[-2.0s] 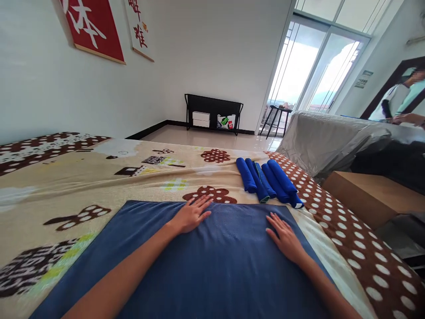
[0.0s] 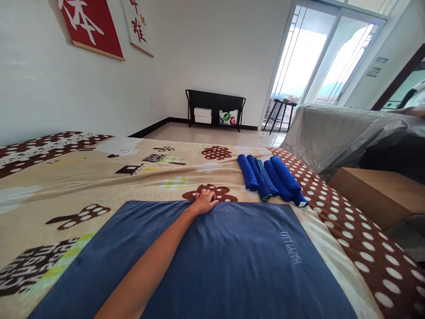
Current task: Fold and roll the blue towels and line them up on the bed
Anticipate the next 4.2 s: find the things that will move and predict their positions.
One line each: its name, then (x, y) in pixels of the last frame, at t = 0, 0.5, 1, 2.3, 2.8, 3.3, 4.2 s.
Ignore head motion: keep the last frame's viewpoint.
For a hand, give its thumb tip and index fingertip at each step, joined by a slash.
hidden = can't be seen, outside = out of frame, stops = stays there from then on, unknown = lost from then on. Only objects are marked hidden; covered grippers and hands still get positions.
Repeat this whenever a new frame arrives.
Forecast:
blue towel with HAPPY LIFE lettering: (203, 260) (204, 260) (236, 206) (197, 245) (196, 255) (196, 263) (200, 242)
left hand: (218, 202)/(216, 197) (215, 193)/(214, 189) (97, 99)/(101, 113) (118, 314)/(119, 301) outside (91, 289)/(103, 282) (174, 190)/(171, 188)

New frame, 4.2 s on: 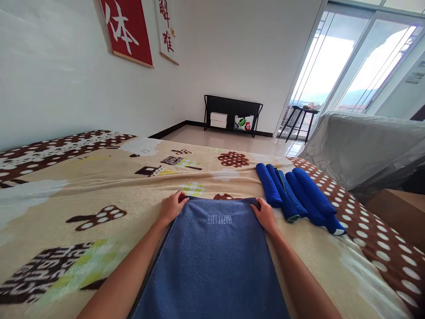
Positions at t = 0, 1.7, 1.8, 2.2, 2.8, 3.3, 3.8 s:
blue towel with HAPPY LIFE lettering: (214, 261) (214, 294) stops

